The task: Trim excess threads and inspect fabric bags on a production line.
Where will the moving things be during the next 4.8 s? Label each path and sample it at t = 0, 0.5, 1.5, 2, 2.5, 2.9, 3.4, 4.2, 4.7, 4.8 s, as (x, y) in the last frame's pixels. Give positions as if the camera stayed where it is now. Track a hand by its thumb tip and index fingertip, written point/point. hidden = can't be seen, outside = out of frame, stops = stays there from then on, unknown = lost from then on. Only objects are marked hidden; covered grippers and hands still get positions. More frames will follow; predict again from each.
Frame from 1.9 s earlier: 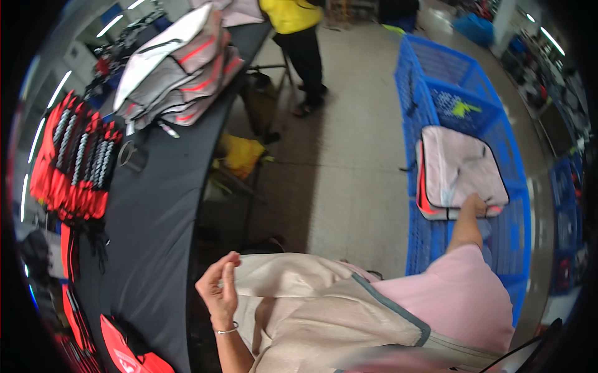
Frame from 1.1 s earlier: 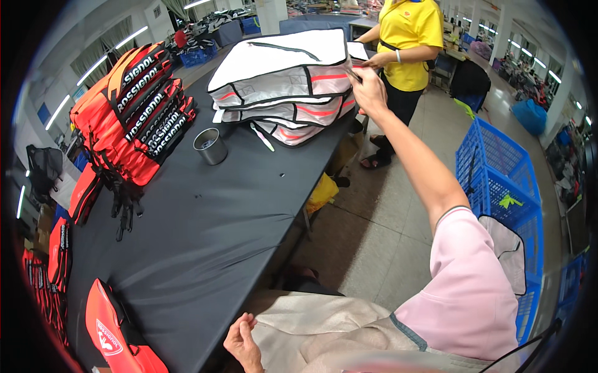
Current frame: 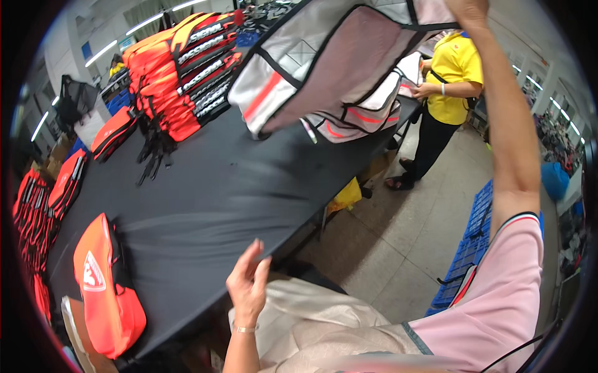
pink and grey fabric bag with black trim and red zipper: (332, 61) (175, 139) (201, 238) (211, 248) (222, 251) (224, 255) (223, 256) (195, 218) (161, 247) (202, 250)
black thread snips with orange cord: hidden hidden (274, 198) (305, 208) (317, 219) (316, 226) (313, 227) (341, 212) (358, 204) (350, 203)
left hand: (266, 261)/(253, 241) (162, 244)/(151, 234) (198, 290)/(170, 282) (221, 302)/(186, 294) (218, 280)/(197, 251) (226, 289)/(224, 275) (230, 291)/(224, 279) (174, 268)/(159, 227) (133, 338)/(129, 320) (149, 348)/(155, 336)

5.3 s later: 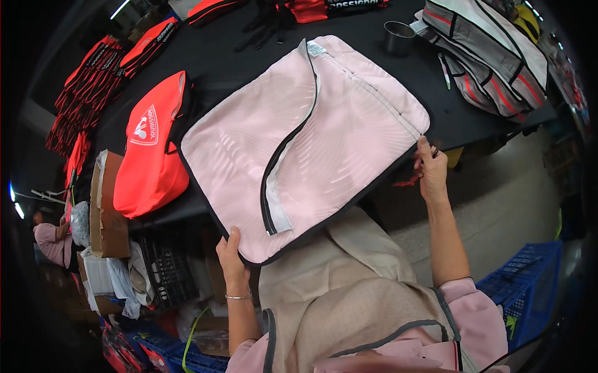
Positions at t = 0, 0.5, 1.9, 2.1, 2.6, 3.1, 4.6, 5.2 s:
pink and grey fabric bag with black trim and red zipper: (304, 147) (307, 152) (329, 155) (318, 141) (324, 152) (315, 159) (345, 140) (342, 145)
black thread snips with orange cord: (435, 150) (434, 138) (284, 90) (292, 136) (289, 134) (283, 143) (299, 160) (318, 129)
left hand: (234, 227)/(240, 221) (254, 247)/(260, 244) (301, 214)/(304, 215) (366, 244)/(361, 240) (247, 204)/(248, 193) (273, 218)/(265, 190) (308, 155)/(299, 149) (285, 180)/(288, 164)
right hand: (421, 138)/(420, 157) (413, 130)/(407, 132) (279, 100)/(278, 98) (287, 141)/(282, 138) (279, 154)/(291, 157) (269, 161)/(289, 166) (307, 148)/(294, 136) (308, 132)/(307, 122)

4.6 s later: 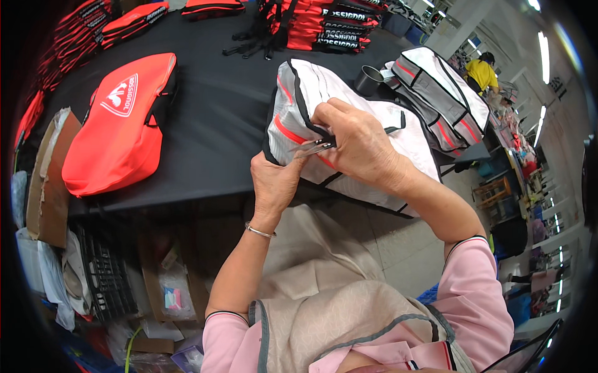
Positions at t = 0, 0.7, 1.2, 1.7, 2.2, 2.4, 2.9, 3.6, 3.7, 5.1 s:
pink and grey fabric bag with black trim and red zipper: (353, 138) (346, 143) (339, 131) (256, 13) (370, 62) (366, 71) (322, 76) (320, 117) (312, 118) (289, 121)
black thread snips with orange cord: (318, 145) (343, 122) (321, 6) (399, 114) (432, 102) (396, 109) (396, 138) (368, 147) (358, 152) (349, 154)
left hand: (314, 147)/(300, 144) (281, 170)/(278, 159) (229, 99)/(224, 73) (182, 39)/(206, 25) (338, 115)/(347, 88) (334, 125)/(345, 95) (190, 48)/(212, 14) (300, 135)/(330, 98) (300, 134)/(322, 104) (204, 155)/(213, 154)
right hand: (324, 138)/(321, 124) (332, 124)/(338, 115) (288, 26)/(325, 18) (358, 123)/(373, 96) (417, 89)/(416, 84) (391, 102)/(401, 93) (390, 140)/(396, 122) (353, 150)/(358, 142) (349, 157)/(353, 148) (337, 157)/(344, 142)

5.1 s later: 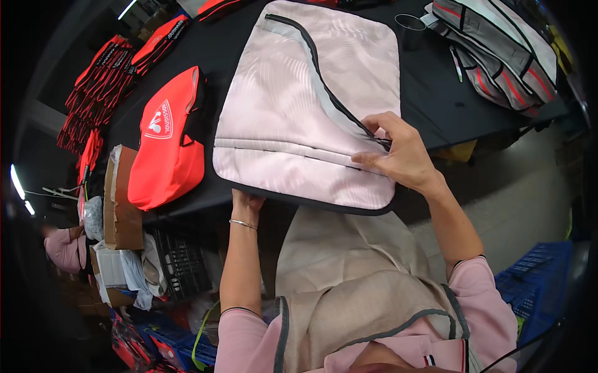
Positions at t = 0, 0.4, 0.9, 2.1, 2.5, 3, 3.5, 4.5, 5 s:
pink and grey fabric bag with black trim and red zipper: (310, 110) (303, 126) (293, 133) (289, 138) (300, 136) (304, 141) (304, 141) (308, 143) (312, 139)
black thread snips with orange cord: (377, 141) (402, 131) (371, 137) (302, 158) (315, 153) (328, 181) (314, 176) (326, 174) (333, 164)
left hand: (243, 158)/(254, 153) (235, 168)/(239, 161) (256, 207)/(266, 193) (274, 183)/(270, 168) (280, 176)/(274, 165) (290, 178)/(302, 168) (295, 179)/(302, 167) (298, 181)/(295, 170) (328, 200)/(320, 189)
right hand: (360, 146)/(368, 126) (372, 135)/(374, 141) (346, 152)/(344, 158) (294, 167)/(297, 162) (304, 162)/(308, 161) (321, 186)/(328, 170) (327, 185)/(323, 170) (325, 178)/(330, 168) (331, 170)/(335, 162)

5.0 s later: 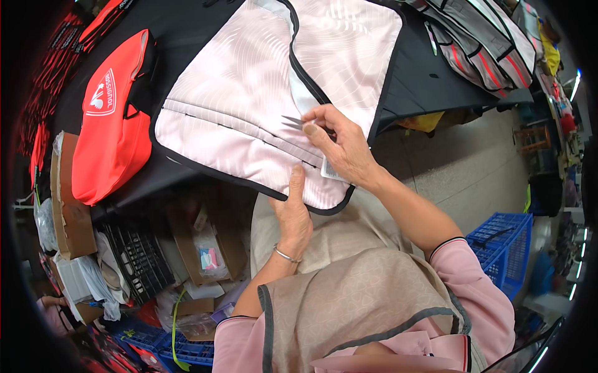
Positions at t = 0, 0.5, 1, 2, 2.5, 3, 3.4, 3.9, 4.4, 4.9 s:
pink and grey fabric bag with black trim and red zipper: (280, 98) (281, 99) (277, 102) (277, 97) (281, 96) (303, 74) (315, 73) (303, 82) (291, 86) (287, 87)
black thread snips with orange cord: (306, 126) (323, 159) (322, 154) (327, 145) (348, 133) (306, 127) (277, 125) (298, 129) (305, 133) (262, 115)
left hand: (300, 167)/(286, 157) (301, 163)/(289, 149) (302, 161)/(299, 149) (309, 153)/(304, 137) (307, 153)/(299, 138) (271, 155)/(286, 143) (267, 150)/(280, 134) (239, 159)/(247, 148) (234, 126)/(248, 115) (236, 132)/(263, 112)
right hand: (305, 132)/(307, 124) (331, 168)/(342, 152) (335, 162)/(341, 145) (340, 155)/(349, 139) (346, 143)/(361, 135) (309, 146)/(322, 130) (272, 144)/(293, 119) (290, 143)/(302, 116) (296, 147)/(303, 119) (271, 125)/(279, 108)

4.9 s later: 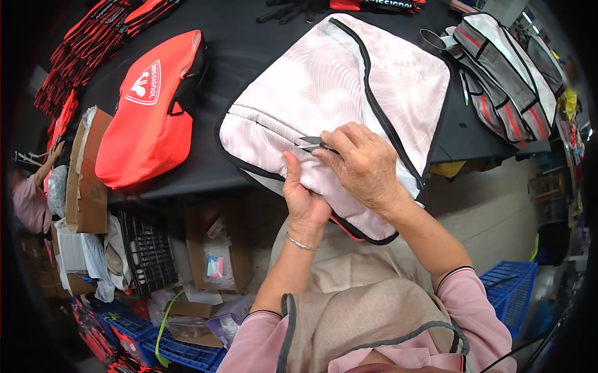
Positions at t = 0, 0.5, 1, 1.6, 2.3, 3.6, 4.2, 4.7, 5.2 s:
pink and grey fabric bag with black trim and red zipper: (338, 121) (331, 120) (332, 120) (334, 120) (338, 121) (346, 132) stops
black thread snips with orange cord: (313, 144) (308, 143) (310, 143) (309, 143) (329, 134) (301, 141) (299, 145) (312, 131) (273, 152)
left hand: (283, 153)/(310, 140) (287, 152)/(314, 138) (287, 152)/(314, 138) (287, 154)/(312, 140) (246, 133)/(249, 134) (272, 149)/(291, 133) (272, 152)/(291, 137) (263, 180)/(274, 181) (248, 150)/(260, 160)
right hand: (320, 154)/(331, 140) (318, 152)/(324, 139) (320, 152)/(327, 141) (319, 150)/(330, 144) (329, 136)/(332, 135) (312, 150)/(322, 141) (311, 149)/(320, 139) (306, 136)/(311, 130) (276, 161)/(285, 147)

